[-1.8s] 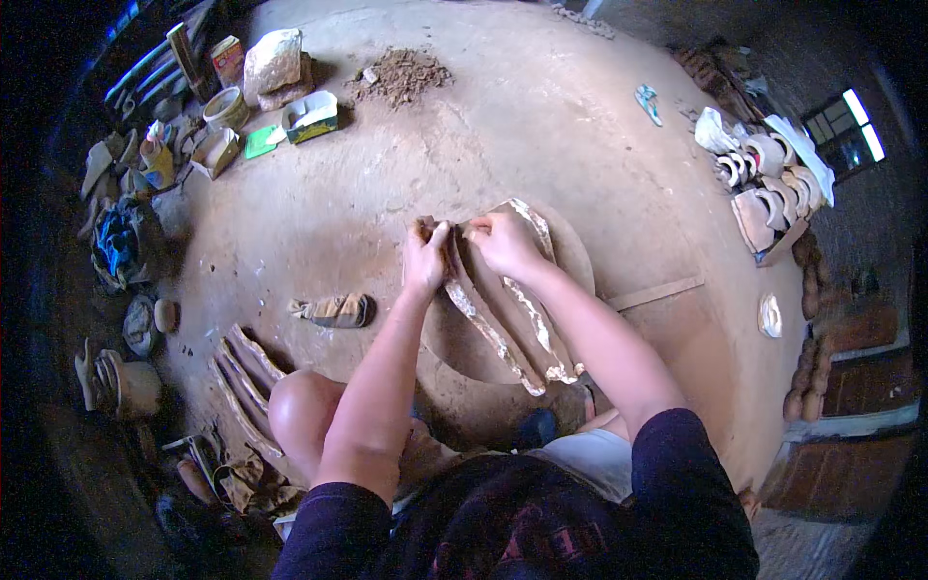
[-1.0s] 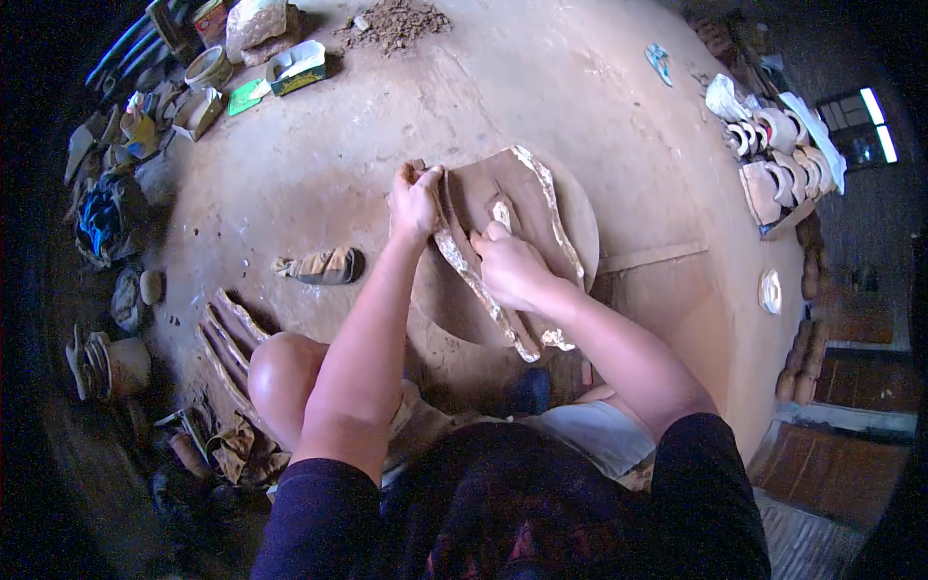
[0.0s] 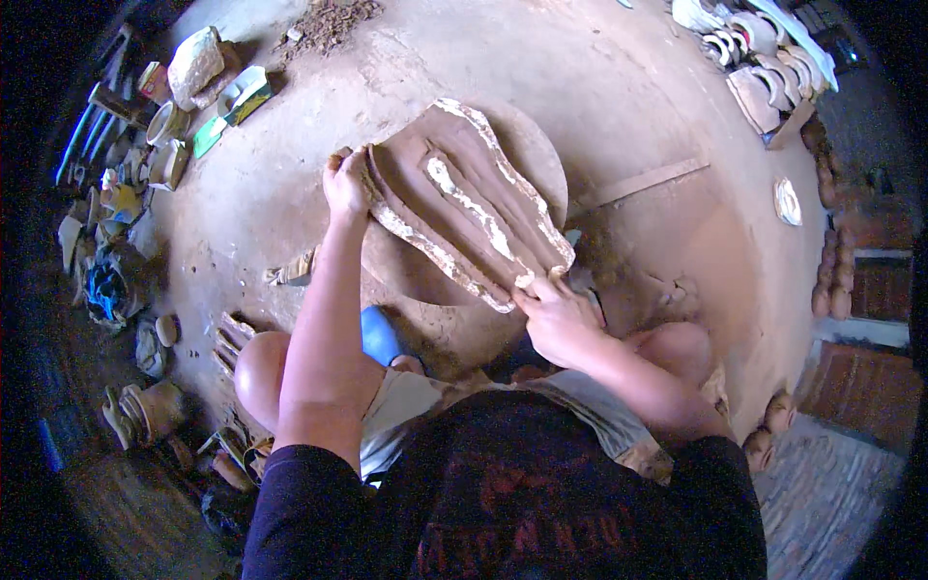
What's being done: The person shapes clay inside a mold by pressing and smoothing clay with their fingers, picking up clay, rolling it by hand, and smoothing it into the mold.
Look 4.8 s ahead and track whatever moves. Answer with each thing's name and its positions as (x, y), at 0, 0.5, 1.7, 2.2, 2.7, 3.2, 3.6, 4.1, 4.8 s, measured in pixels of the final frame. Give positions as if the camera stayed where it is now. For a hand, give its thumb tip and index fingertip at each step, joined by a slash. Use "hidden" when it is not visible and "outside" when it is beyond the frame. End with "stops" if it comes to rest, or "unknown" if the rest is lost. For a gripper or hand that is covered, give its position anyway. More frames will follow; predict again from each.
right hand: (537, 311)/(516, 287) (419, 184)/(420, 184) (391, 187)/(405, 192) (409, 209)/(424, 207) (437, 227)/(448, 225) (474, 254)/(485, 255) (496, 268)/(504, 264) (514, 295)/(517, 285) (500, 308)/(516, 262)

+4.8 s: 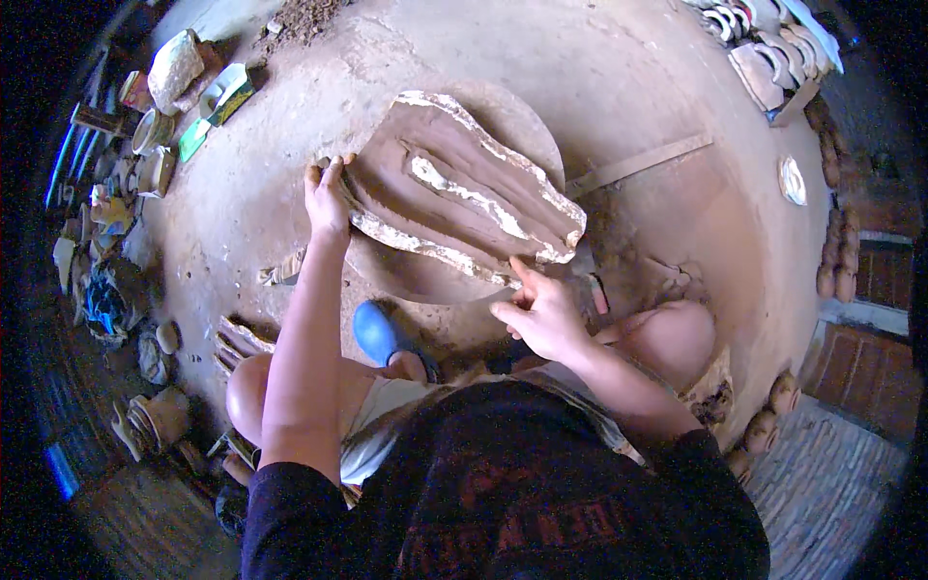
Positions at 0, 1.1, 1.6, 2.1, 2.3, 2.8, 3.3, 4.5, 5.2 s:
clay-lined plaster mold: (458, 191) (467, 192) (457, 180) (390, 165) (392, 173) (392, 169) (397, 167) (437, 188) (437, 188)
round turntable: (452, 194) (437, 206) (435, 216) (441, 207) stops
hand-rolled piece of clay: hidden hidden hidden hidden hidden hidden (653, 288) (632, 288) (609, 292)
left hand: (332, 158)/(337, 157) (350, 269)/(378, 257) (375, 293)/(436, 286) (338, 237)/(325, 216) (349, 246)/(337, 226) (351, 242)/(342, 223) (358, 212)/(356, 217) (600, 188)/(616, 179) (647, 306)/(601, 147)
right hand: (498, 306)/(515, 256) (429, 308)/(433, 259) (432, 317)/(428, 288) (700, 274)/(700, 285) (662, 297)/(675, 306) (658, 293)/(660, 292) (646, 303)/(656, 302) (661, 397)/(685, 267) (717, 306)/(645, 179)

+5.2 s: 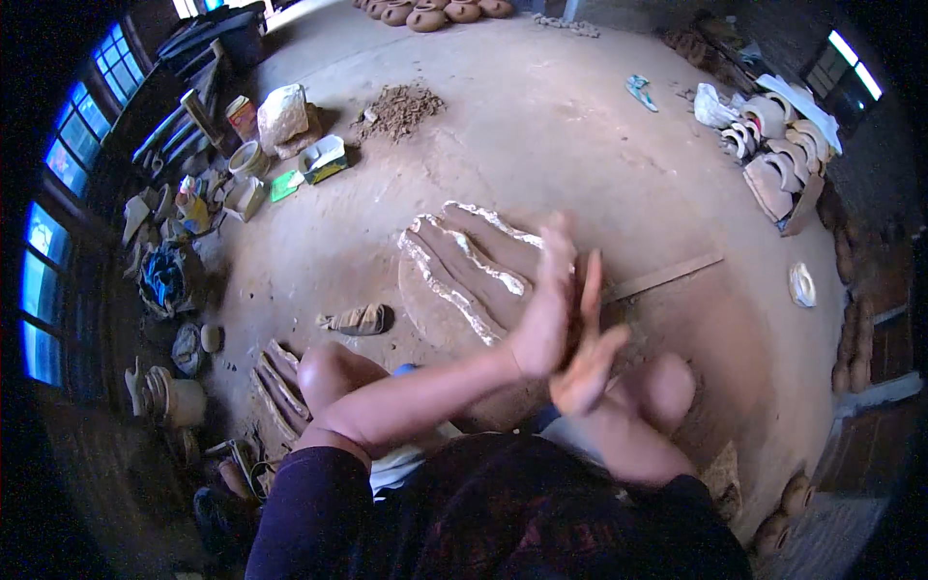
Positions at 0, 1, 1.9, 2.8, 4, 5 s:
clay-lined plaster mold: (481, 270) (481, 270) (481, 270) (500, 285) stops
hand-rolled piece of clay: (576, 307) (542, 269) (448, 210) (422, 213) stops
left hand: (589, 302)/(573, 230) (518, 233)/(517, 196) (443, 195)/(453, 212) (439, 212)/(440, 216) (445, 226)/(438, 219) (446, 224)/(439, 219)
right hand: (641, 309)/(603, 251) (576, 243)/(546, 213) (485, 221)/(490, 206) (445, 226)/(452, 224) (468, 234)/(477, 234) (484, 257)/(493, 254)

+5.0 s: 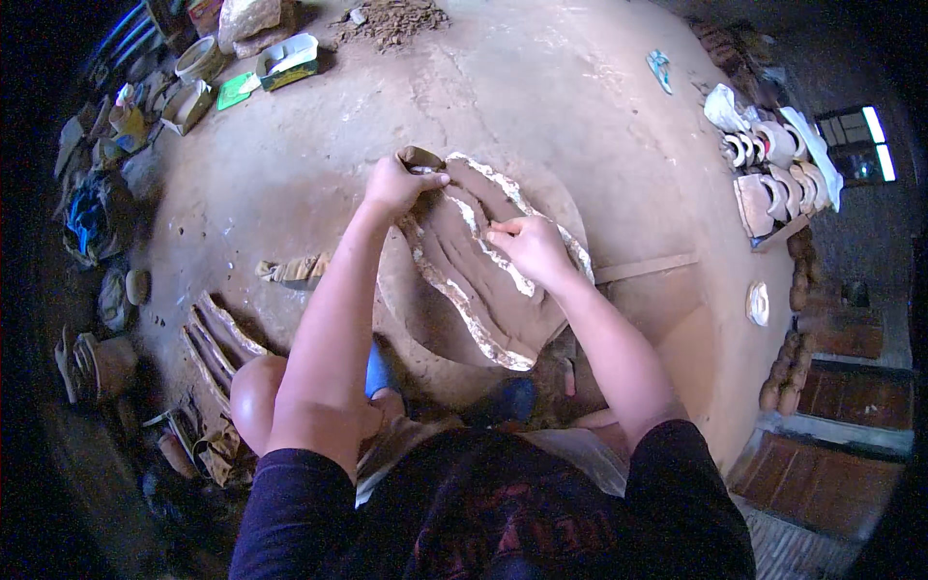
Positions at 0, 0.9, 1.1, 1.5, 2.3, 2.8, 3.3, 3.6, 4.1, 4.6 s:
clay-lined plaster mold: (493, 261) (490, 262) (489, 264) (490, 262) (491, 263) (499, 260) (504, 261) (517, 272) stops
hand-rolled piece of clay: (420, 158) (420, 155) (418, 156) (423, 157) (382, 176) (386, 226) (385, 245) (389, 262) (412, 321) (424, 320)
short clay strip: hidden hidden hidden hidden hidden hidden hidden (505, 298) (582, 310) (580, 333)
left hand: (445, 181)/(434, 169) (441, 165)/(438, 167) (444, 161)/(437, 165) (453, 178)/(443, 167) (400, 170)/(399, 173) (399, 217)/(385, 213) (402, 238)/(380, 233) (415, 252)/(409, 254) (430, 326)/(416, 294) (442, 318)/(416, 298)
right hand: (490, 237)/(497, 231) (481, 198)/(473, 196) (489, 213)/(473, 200) (495, 240)/(491, 206) (546, 261)/(544, 249) (477, 270)/(474, 241) (437, 311)/(443, 274) (477, 310)/(478, 290) (581, 333)/(584, 316) (584, 355)/(590, 337)

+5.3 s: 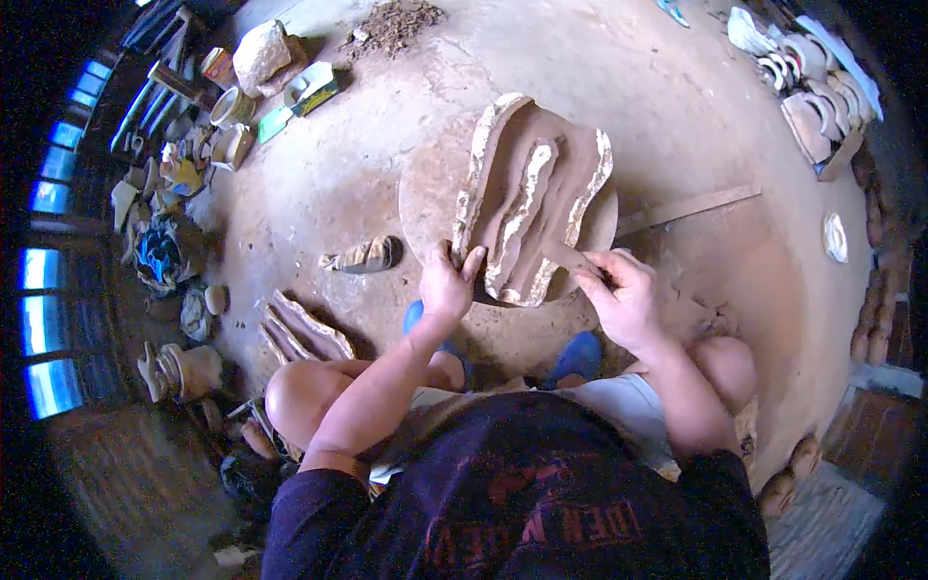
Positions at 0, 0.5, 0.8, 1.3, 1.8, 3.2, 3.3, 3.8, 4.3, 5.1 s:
clay-lined plaster mold: (531, 200) (529, 196) (527, 193) (529, 201) (504, 203) (508, 199) (505, 198) (502, 193) (476, 208) (497, 204)
round turntable: (508, 206) (508, 206) (508, 206) (506, 209) (501, 207) (506, 209) (504, 209) (502, 210) (481, 212) (506, 213)
hand-rolled piece of clay: (458, 261) (519, 326) (496, 282) (428, 232) (409, 232) (401, 208) (401, 209) (399, 206) (399, 167) (394, 169)
left hand: (473, 250)/(447, 249) (545, 303)/(546, 333) (517, 271)/(521, 280) (430, 215)/(431, 208) (407, 235)/(402, 229) (402, 208)/(396, 204) (402, 208)/(397, 204) (396, 204)/(397, 198) (391, 138)/(419, 156) (392, 157)/(392, 166)
right hand: (577, 278)/(582, 260) (547, 325)/(549, 311) (556, 286)/(558, 277) (538, 263)/(529, 244) (479, 190)/(474, 181) (488, 209)/(495, 179) (477, 209)/(483, 177) (440, 215)/(435, 178) (412, 163)/(410, 149) (440, 145)/(445, 138)

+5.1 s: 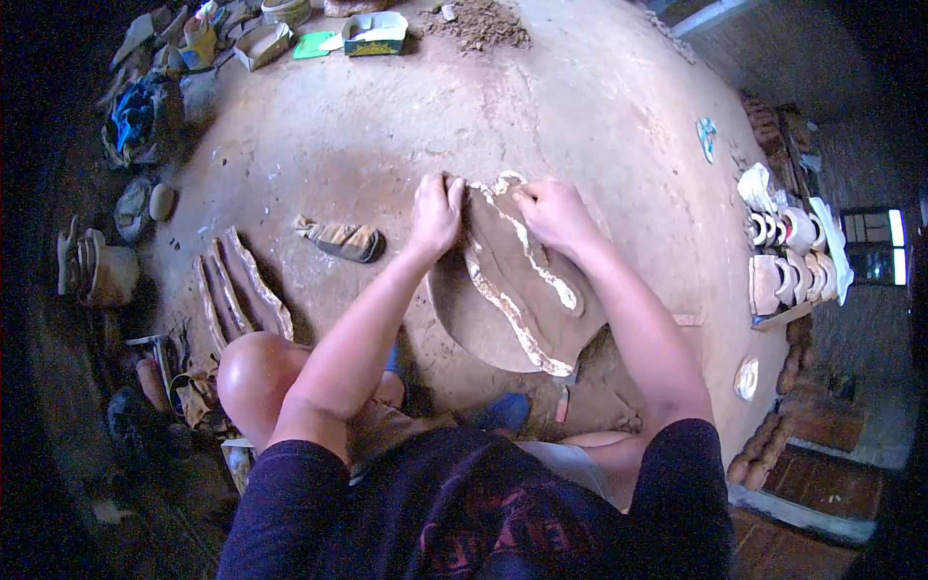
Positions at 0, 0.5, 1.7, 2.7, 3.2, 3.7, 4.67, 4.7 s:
clay-lined plaster mold: (529, 275) (531, 276) (537, 272) (536, 273) (539, 274) (540, 272) (548, 275) (549, 277)
right hand: (518, 199)/(520, 191) (514, 208)/(517, 207) (537, 242)/(538, 245) (554, 278)/(560, 270) (559, 291)/(562, 276) (529, 261)/(540, 240) (552, 209)/(542, 196) (556, 216)/(544, 200)

